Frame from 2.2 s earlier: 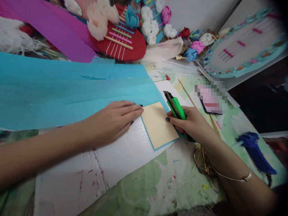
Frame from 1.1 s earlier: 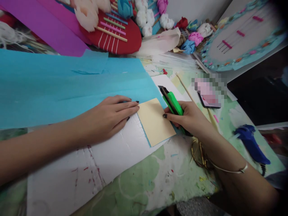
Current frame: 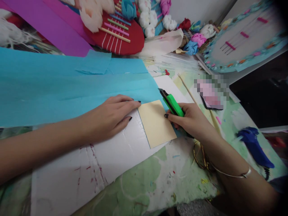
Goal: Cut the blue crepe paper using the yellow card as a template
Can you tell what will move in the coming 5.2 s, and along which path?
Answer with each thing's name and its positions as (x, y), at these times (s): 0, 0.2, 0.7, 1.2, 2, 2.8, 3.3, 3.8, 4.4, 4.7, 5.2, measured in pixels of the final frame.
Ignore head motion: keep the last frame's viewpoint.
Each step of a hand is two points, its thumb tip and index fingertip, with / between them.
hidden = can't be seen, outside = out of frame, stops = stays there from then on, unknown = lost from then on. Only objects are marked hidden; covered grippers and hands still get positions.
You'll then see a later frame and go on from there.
green utility knife: (175, 107) (175, 108) (175, 107) (175, 107) (175, 108) (175, 108) (175, 108) (175, 108) (249, 61) (221, 101) (201, 114)
yellow card: (156, 124) (156, 124) (156, 124) (156, 124) (157, 124) (157, 124) (157, 124) (159, 127) (163, 129) stops
left hand: (129, 116)/(141, 106) (129, 116)/(141, 107) (130, 117)/(140, 110) (130, 116)/(140, 108) (134, 119)/(147, 116) (129, 118)/(149, 118) (131, 118)/(149, 117) (154, 122)/(147, 125) (158, 133)/(160, 117) (160, 138)/(160, 118) (160, 138)/(162, 117)
right hand: (166, 117)/(167, 117) (166, 117)/(167, 117) (166, 117)/(167, 118) (166, 117)/(167, 117) (167, 117)/(167, 117) (168, 117)/(167, 117) (168, 117)/(166, 116) (169, 117)/(171, 114) (241, 76)/(208, 81) (195, 90)/(185, 90) (175, 109)/(172, 98)

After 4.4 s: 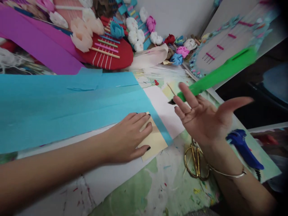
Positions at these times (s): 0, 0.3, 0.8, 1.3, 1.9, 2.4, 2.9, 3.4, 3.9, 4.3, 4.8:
green utility knife: (215, 78) (201, 111) (185, 124) (184, 128) (183, 128) (183, 129) (183, 132) (182, 132) (183, 134) stops
left hand: (148, 145)/(150, 128) (150, 150)/(150, 129) (150, 150)/(152, 127) stops
right hand: (211, 90)/(187, 93) (177, 102)/(170, 101) (163, 119)/(159, 109) (161, 121)/(157, 112) (161, 121)/(156, 112) (162, 122)/(158, 113) (162, 123)/(158, 115) stops

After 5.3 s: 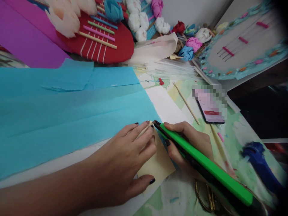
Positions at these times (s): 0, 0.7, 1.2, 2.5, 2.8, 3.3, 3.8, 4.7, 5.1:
green utility knife: (202, 163) (204, 165) (205, 165) (211, 173) (211, 173) (212, 172) (213, 170) (215, 167) (205, 159)
right hand: (171, 142)/(166, 130) (171, 143)/(167, 131) (172, 144)/(167, 132) (175, 147)/(169, 138) (175, 147)/(169, 138) (176, 147)/(169, 136) (175, 147)/(171, 135) (178, 145)/(172, 134) (173, 141)/(168, 129)

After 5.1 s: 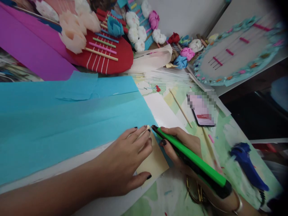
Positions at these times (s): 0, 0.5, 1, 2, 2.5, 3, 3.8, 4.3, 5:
green utility knife: (190, 157) (185, 156) (189, 161) (196, 169) (195, 166) (191, 156) (187, 171) (189, 173) (192, 175)
right hand: (166, 142)/(162, 133) (163, 141)/(160, 132) (165, 144)/(161, 136) (168, 150)/(163, 141) (170, 149)/(162, 137) (167, 149)/(159, 138) (168, 154)/(161, 141) (168, 154)/(162, 141) (169, 157)/(164, 145)

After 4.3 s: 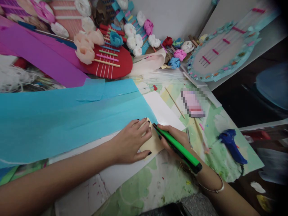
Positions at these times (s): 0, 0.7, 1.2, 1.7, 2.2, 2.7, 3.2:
green utility knife: (178, 148) (180, 149) (181, 152) (180, 152) (181, 152) (182, 155) (181, 156)
right hand: (164, 137)/(158, 128) (164, 139)/(160, 130) (166, 140)/(160, 131) (165, 140)/(160, 131) (164, 142)/(160, 132) (166, 142)/(161, 134) (165, 142)/(160, 134)

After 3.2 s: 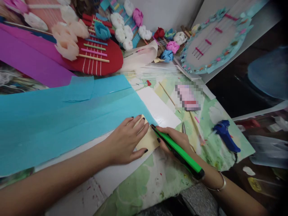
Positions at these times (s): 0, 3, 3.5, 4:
green utility knife: (177, 151) (182, 159) (184, 162) (186, 164)
right hand: (161, 138)/(155, 131) (166, 146)/(160, 135) (168, 147)/(160, 138) (168, 150)/(161, 139)

